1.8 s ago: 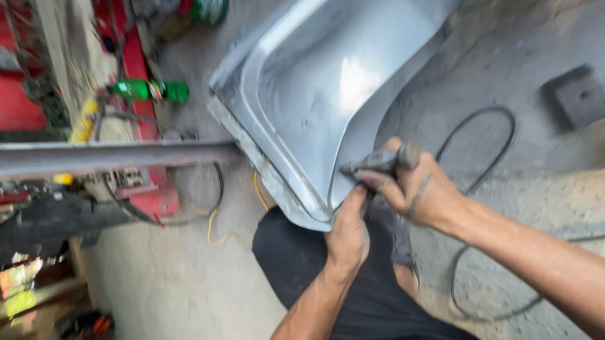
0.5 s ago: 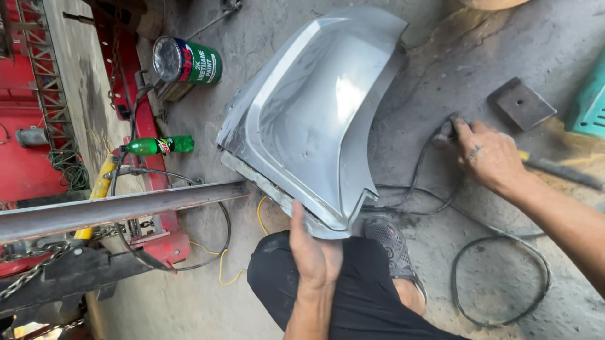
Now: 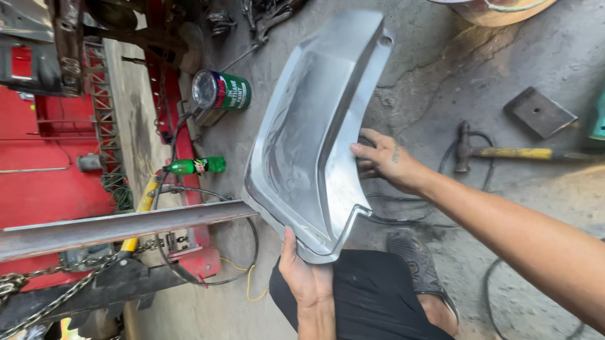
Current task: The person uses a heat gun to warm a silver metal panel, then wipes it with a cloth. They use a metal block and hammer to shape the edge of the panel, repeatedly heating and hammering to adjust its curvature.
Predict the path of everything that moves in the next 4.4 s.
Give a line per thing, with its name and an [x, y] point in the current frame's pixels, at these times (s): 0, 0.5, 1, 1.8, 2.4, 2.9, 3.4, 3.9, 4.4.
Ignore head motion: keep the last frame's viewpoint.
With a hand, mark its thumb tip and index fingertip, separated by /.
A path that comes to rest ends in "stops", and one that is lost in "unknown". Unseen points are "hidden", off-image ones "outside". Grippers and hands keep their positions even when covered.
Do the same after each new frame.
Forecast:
silver metal panel: [312, 137] [295, 147] [295, 176] [298, 147] [312, 131] [271, 77] [208, 94] [220, 96] [284, 72]
purple cloth: hidden hidden outside outside outside outside [496, 0] [498, 1] [472, 13]
left hand: [287, 229]/[297, 209] [381, 255]/[402, 253] [202, 84]/[197, 66] [223, 122]/[225, 136] [226, 115]/[231, 124] [258, 58]/[249, 86] [250, 58]/[250, 87] [273, 53]/[265, 68] [296, 56]/[272, 61]
right hand: [353, 146]/[349, 133] [337, 157]/[324, 134] [351, 189]/[337, 161] [364, 140]/[357, 123] [447, 98]/[436, 81] [465, 4]/outside outside [441, 11]/outside [441, 10]/outside

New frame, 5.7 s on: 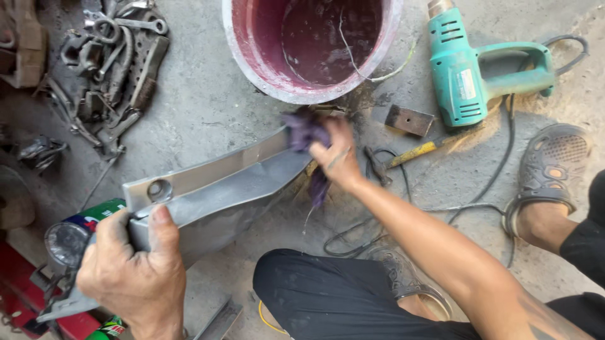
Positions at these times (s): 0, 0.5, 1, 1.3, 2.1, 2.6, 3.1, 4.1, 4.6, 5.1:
silver metal panel: [217, 198] [197, 226] [213, 197] [192, 217] [226, 199] [226, 191] [223, 194] [225, 220] [208, 234] [202, 229]
purple cloth: [310, 146] [243, 172] [311, 129] [222, 172] [266, 91] [302, 24] stops
teal heat gun: [463, 76] [463, 76] [463, 76] [463, 76] [463, 76] [463, 76] [463, 76] [426, 104] [366, 115] [320, 101]
left hand: [168, 210]/[140, 218] [147, 222]/[144, 223] [136, 209]/[147, 213] [130, 212]/[141, 215] [141, 219]/[146, 214] [139, 219]/[148, 214] [155, 237]/[148, 231] [165, 279]/[164, 272] [164, 270]/[162, 264] [138, 266]/[149, 251]
right hand: [313, 146]/[320, 121] [254, 204]/[243, 168] [313, 134]/[314, 106] [256, 194]/[236, 165] unknown

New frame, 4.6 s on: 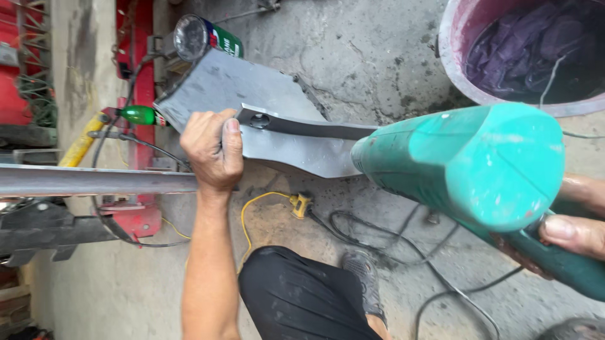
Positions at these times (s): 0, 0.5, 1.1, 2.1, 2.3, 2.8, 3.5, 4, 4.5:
silver metal panel: [279, 127] [280, 119] [285, 120] [289, 121] [290, 120] [291, 116] [294, 114] stops
teal heat gun: [473, 170] [451, 123] [475, 120] [478, 115] [464, 118] [469, 114] [496, 114] [483, 127] [479, 130]
left hand: [233, 119]/[235, 114] [224, 98]/[236, 97] [225, 94]/[239, 95] [230, 93]/[242, 92] [226, 95]/[239, 92] [220, 96]/[236, 94] [248, 76]/[251, 82] [255, 73]/[255, 77] [253, 68]/[255, 74]
right hand: [552, 225]/[517, 221] [510, 167]/[474, 177] [537, 175]/[495, 186] [542, 175]/[496, 195] [530, 164]/[485, 181] [525, 162]/[469, 160] [557, 183]/[518, 193] [546, 198]/[499, 188] [548, 193]/[500, 181]

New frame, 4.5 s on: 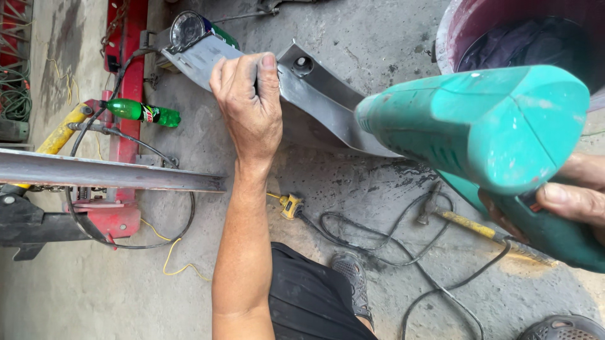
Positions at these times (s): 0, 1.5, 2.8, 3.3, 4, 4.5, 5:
silver metal panel: [312, 106] [250, 147] [271, 159] [255, 159] [239, 159] [239, 152] [243, 152]
teal heat gun: [482, 132] [438, 134] [372, 192] [360, 165] [338, 168] [338, 166] [342, 170]
left hand: [272, 58]/[271, 66] [177, 146]/[168, 132] [192, 184]/[163, 158] [192, 204]/[156, 186] [186, 220]/[142, 219] [184, 210]/[141, 211] [183, 199]/[145, 189]
right hand: [547, 191]/[497, 183] [507, 179]/[476, 211] [429, 213]/[413, 242] [409, 174]/[398, 205] [386, 170]/[383, 199] [388, 167]/[377, 192] [399, 175]/[376, 201]

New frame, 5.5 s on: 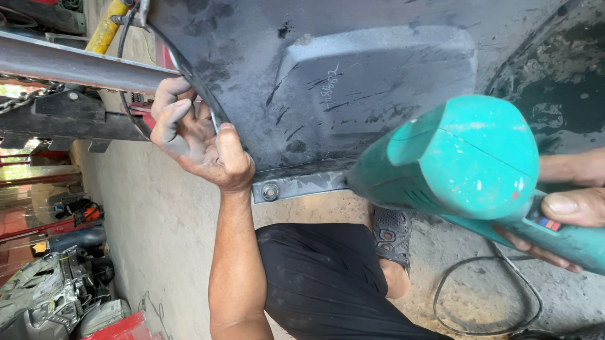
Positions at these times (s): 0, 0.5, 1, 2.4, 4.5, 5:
silver metal panel: [317, 90] [319, 84] [315, 82] [293, 59] [362, 59] [364, 50]
teal heat gun: [454, 170] [452, 165] [442, 152] [386, 69] outside outside
left hand: [226, 134]/[183, 110] [226, 124]/[186, 99] [221, 118]/[183, 92] [214, 123]/[168, 104] outside [301, 86]/[262, 26]
right hand: [549, 203]/[484, 200] [544, 206]/[483, 206] [546, 196]/[484, 200] [475, 127]/[434, 148] [517, 196]/[519, 140] [401, 118]/[380, 107]

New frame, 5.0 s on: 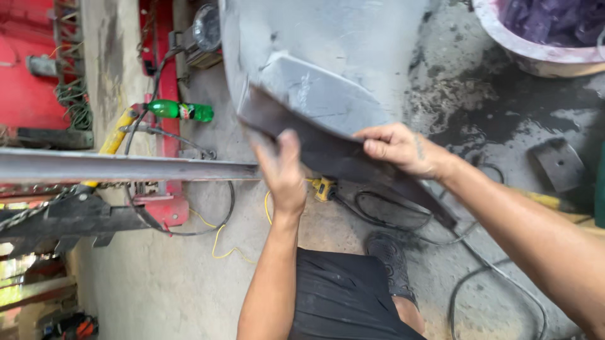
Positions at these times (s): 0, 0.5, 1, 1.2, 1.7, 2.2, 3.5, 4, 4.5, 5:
silver metal panel: [326, 109] [317, 91] [325, 86] [331, 83] [357, 108] [363, 111] [369, 105] [365, 106] [362, 119] [363, 117]
left hand: [289, 135]/[256, 107] [280, 116]/[255, 95] [288, 104]/[238, 89] [312, 112]/[273, 78] [340, 171]/[342, 165] [367, 158]/[379, 142] [394, 124]/[394, 124] [391, 128]/[396, 124] [370, 150]/[374, 152] [367, 132]/[382, 144]
right hand: [365, 148]/[350, 145] [359, 112]/[337, 121] [357, 129]/[355, 121] [365, 130]/[360, 120] [369, 152]/[374, 149] [422, 142]/[441, 127] [403, 129]/[406, 138] [402, 128]/[406, 133] [382, 153]/[404, 127] [378, 147]/[409, 124]

